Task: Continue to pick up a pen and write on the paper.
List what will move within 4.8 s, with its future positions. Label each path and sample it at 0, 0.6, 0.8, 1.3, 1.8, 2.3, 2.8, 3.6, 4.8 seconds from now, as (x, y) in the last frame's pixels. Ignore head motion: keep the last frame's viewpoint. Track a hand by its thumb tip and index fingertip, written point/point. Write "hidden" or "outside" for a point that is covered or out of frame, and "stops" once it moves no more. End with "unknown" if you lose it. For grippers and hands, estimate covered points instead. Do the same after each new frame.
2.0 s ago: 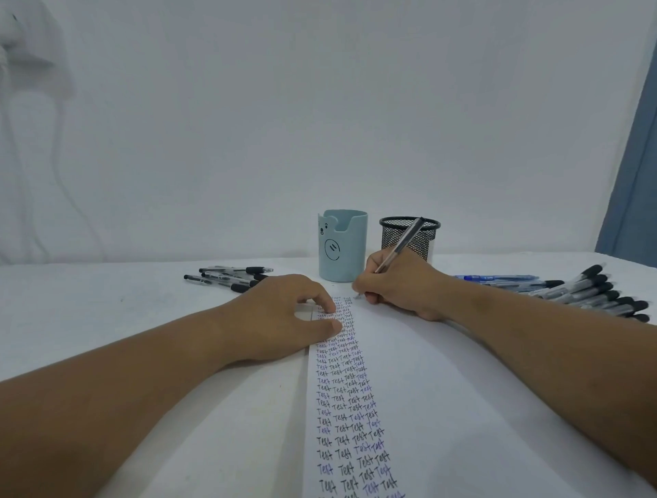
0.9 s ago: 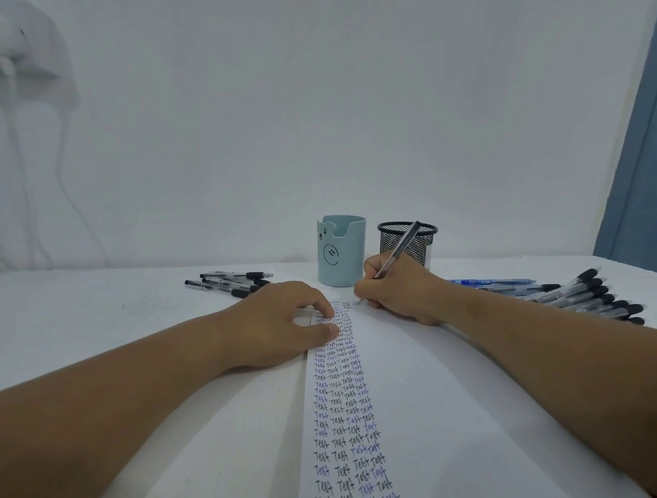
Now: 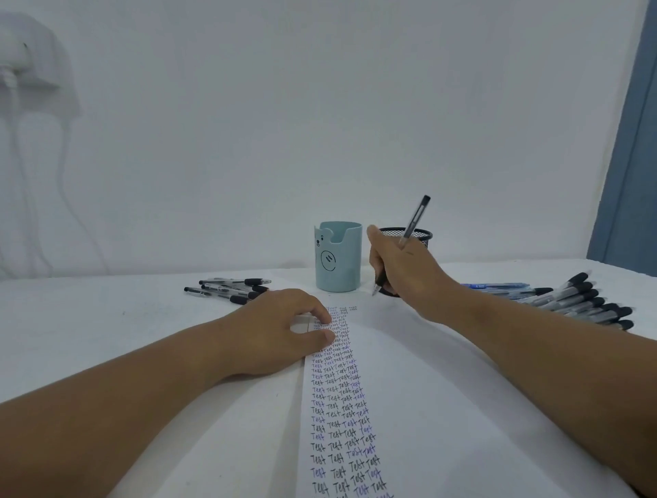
clear pen with black grip: (403, 241) (376, 243) (386, 244) (556, 295) (549, 299) hidden hidden hidden hidden
clear pen with black grip: hidden hidden hidden hidden hidden hidden (235, 295) (302, 256) (385, 261)
left hand: (334, 332)/(332, 321) (332, 329)/(335, 317) (353, 323)/(351, 308) (384, 374)/(371, 330) (381, 372)/(372, 327) (283, 287)/(301, 284) (228, 296)/(249, 290) (289, 261)/(283, 257) (326, 329)/(319, 325)
right hand: (367, 225)/(380, 268) (373, 244)/(364, 257) (385, 243)/(379, 242) (571, 290)/(555, 292) (594, 290)/(543, 290) (394, 283)/(366, 294) (343, 307)/(322, 320) (348, 238)/(322, 260) (340, 280)/(356, 291)

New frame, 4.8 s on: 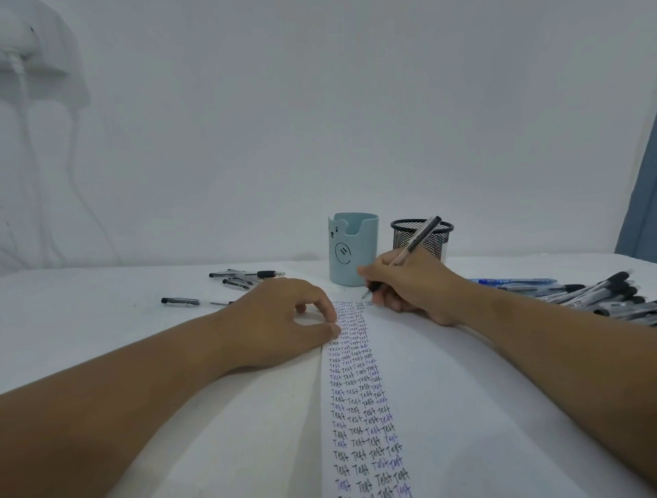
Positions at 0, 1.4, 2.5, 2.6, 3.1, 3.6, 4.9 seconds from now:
clear pen with black grip: (404, 254) (404, 255) (388, 236) (374, 251) (363, 288) (389, 251) hidden
left hand: (342, 325)/(335, 321) (339, 325)/(336, 323) (339, 316)/(336, 326) (337, 317)/(338, 325) (340, 324)/(337, 322) (364, 317)/(343, 320) (333, 300)/(334, 301)
right hand: (356, 273)/(374, 285) (370, 291)/(388, 293) (378, 238)/(385, 237) (389, 238)/(382, 250) (357, 292)/(360, 294) (385, 248)/(402, 267) (449, 275)/(431, 278)

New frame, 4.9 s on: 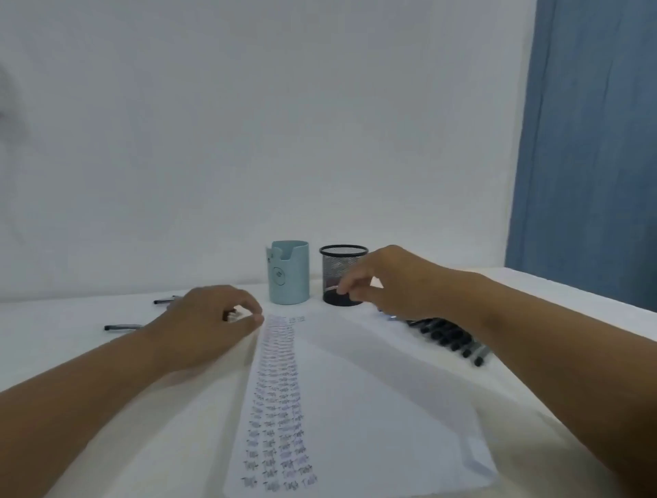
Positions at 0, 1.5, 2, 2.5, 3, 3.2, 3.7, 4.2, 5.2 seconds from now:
clear pen with black grip: (128, 328) (263, 274) (280, 273) (319, 275) (316, 278) (316, 278) (318, 278) (318, 277) (309, 255)
left hand: (261, 316)/(263, 317) (246, 307)/(243, 297) (264, 302)/(262, 290) (271, 345)/(270, 337) stops
right hand: (352, 290)/(340, 293) (304, 247)/(275, 259) (268, 272)/(283, 271) (289, 296)/(306, 299) (295, 311)/(310, 309) (295, 312)/(313, 309) (298, 310)/(312, 311) (296, 311)/(314, 309) (300, 262)/(309, 265)

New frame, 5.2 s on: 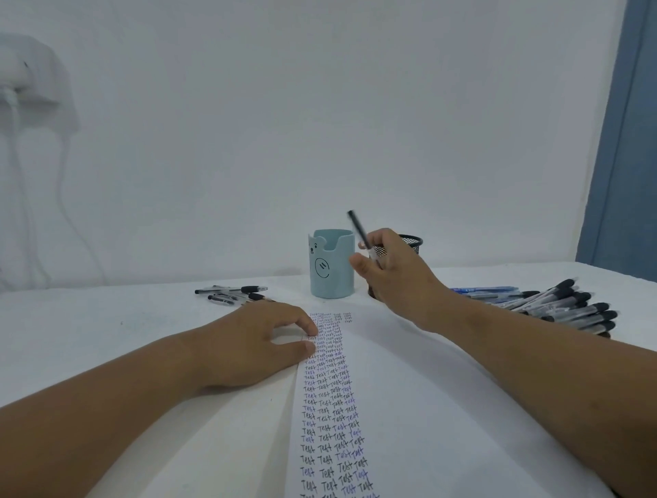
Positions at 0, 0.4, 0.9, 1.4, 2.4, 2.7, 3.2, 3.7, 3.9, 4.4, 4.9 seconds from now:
clear pen with black grip: (368, 244) (342, 270) (352, 251) (507, 273) hidden hidden hidden hidden hidden hidden hidden
clear pen with black grip: (231, 290) (231, 290) (231, 290) (231, 290) hidden hidden (242, 305) (277, 262) (307, 260) (331, 264) (386, 272)
left hand: (318, 344)/(321, 333) (315, 343)/(320, 333) (316, 344)/(320, 336) (347, 354)/(332, 329) (299, 300)/(305, 301) (221, 309)/(250, 293) (249, 309)/(261, 309) (253, 254)/(247, 249) (277, 277)/(277, 278) (303, 289)/(301, 280) (319, 339)/(317, 333)
right hand: (350, 252)/(360, 256) (350, 252)/(350, 276) (353, 258)/(356, 273) (509, 269)/(499, 273) (407, 278)/(397, 284) (319, 313)/(316, 318) (316, 321)/(313, 323) (328, 263)/(310, 279) (354, 235)/(321, 250) (325, 241)/(316, 265) (335, 293)/(359, 297)

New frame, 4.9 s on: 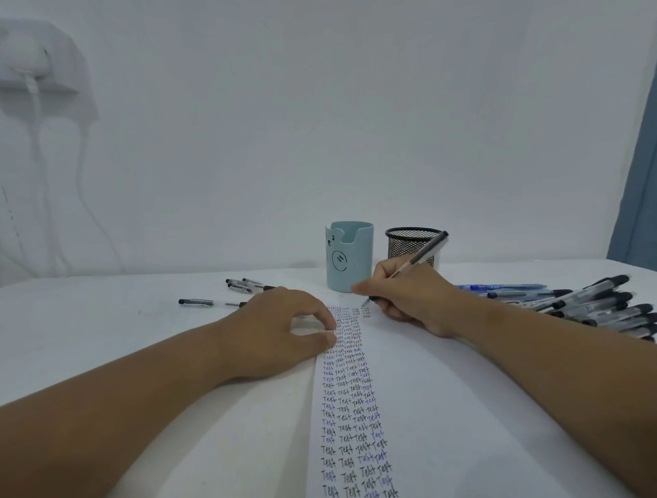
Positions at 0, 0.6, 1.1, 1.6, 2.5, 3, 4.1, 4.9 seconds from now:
clear pen with black grip: (408, 266) (401, 267) (400, 267) (403, 266) (402, 265) (368, 247) (608, 283) (563, 294)
left hand: (338, 334)/(335, 328) (336, 334)/(336, 326) (336, 335)/(337, 326) (335, 335)/(336, 327) (334, 336)/(335, 328) (333, 336)/(335, 328) (379, 355)/(366, 330) (387, 357)/(375, 313)
right hand: (354, 287)/(378, 291) (363, 305)/(383, 303) (363, 302)/(386, 299) (365, 304)/(391, 299) (366, 303)/(389, 297) (353, 255)/(356, 252) (598, 282)/(578, 286) (575, 288)/(542, 291)

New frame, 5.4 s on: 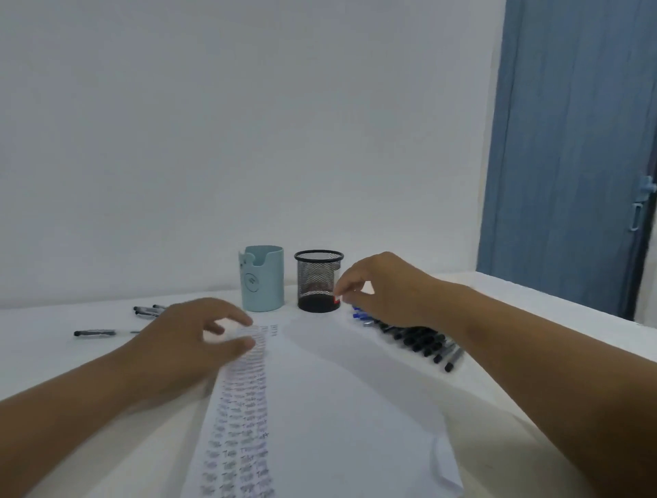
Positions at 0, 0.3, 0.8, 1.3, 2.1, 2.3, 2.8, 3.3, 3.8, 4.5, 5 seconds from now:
clear pen with black grip: (111, 333) (111, 333) (123, 325) (193, 270) (253, 281) (282, 279) (268, 291) (269, 293) (272, 292) stops
left hand: (256, 340)/(255, 324) (141, 337)/(170, 321) (143, 324)/(155, 324) (182, 275)/(180, 276) (237, 324)/(230, 312) (237, 349)/(234, 339) stops
right hand: (346, 291)/(336, 295) (247, 336)/(242, 335) (238, 334)/(244, 339) (269, 251)/(234, 276) (247, 290)/(275, 278) (274, 278)/(270, 285) (255, 325)/(278, 317) (264, 325)/(280, 318) (265, 323)/(282, 316) stops

